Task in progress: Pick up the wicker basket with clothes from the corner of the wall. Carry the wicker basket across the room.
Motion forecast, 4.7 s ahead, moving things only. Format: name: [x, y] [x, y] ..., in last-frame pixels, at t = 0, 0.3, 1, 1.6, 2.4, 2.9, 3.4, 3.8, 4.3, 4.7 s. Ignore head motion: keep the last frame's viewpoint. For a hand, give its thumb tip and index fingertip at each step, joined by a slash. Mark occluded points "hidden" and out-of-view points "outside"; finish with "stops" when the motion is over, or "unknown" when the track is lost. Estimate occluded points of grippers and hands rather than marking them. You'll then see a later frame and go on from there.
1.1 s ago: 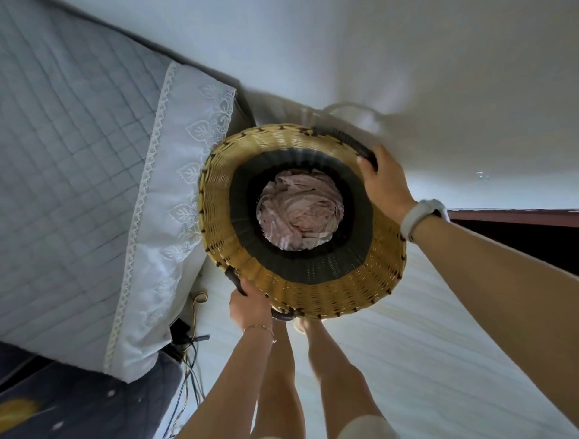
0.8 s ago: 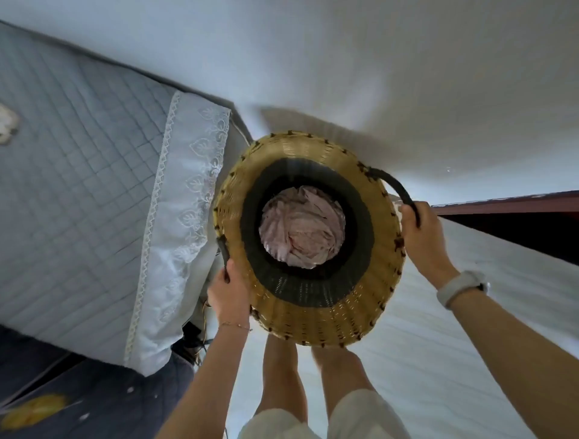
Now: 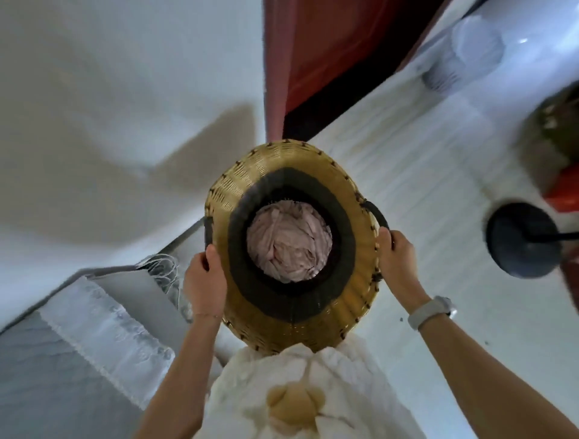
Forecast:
wicker basket with pink clothes: [292, 246] [374, 301] outside outside outside outside outside outside outside outside
left hand: [208, 244]/[219, 266] [320, 234]/[311, 256] outside outside outside outside outside outside outside outside
right hand: [382, 226]/[375, 242] [472, 358]/[448, 361] outside outside outside outside outside outside outside outside

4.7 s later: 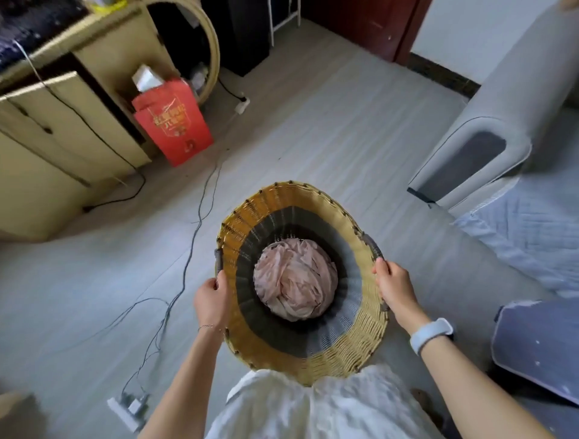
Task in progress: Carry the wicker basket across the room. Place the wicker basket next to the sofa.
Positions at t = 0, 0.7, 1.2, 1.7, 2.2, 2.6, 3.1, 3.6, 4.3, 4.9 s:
wicker basket with pink clothes: [300, 281] [371, 113] [408, 43] outside outside outside outside [459, 14] [459, 22] [457, 32]
left hand: [221, 270]/[229, 290] [314, 90]/[314, 107] [350, 30]/[352, 40] outside outside outside outside outside [431, 12]/[426, 8] [429, 15]/[424, 19]
right hand: [378, 258]/[370, 272] [432, 112]/[423, 122] [462, 36]/[453, 48] outside/[472, 0] outside outside [500, 5]/[492, 8] [489, 19]/[484, 36] [492, 31]/[500, 36] [490, 48]/[493, 52]

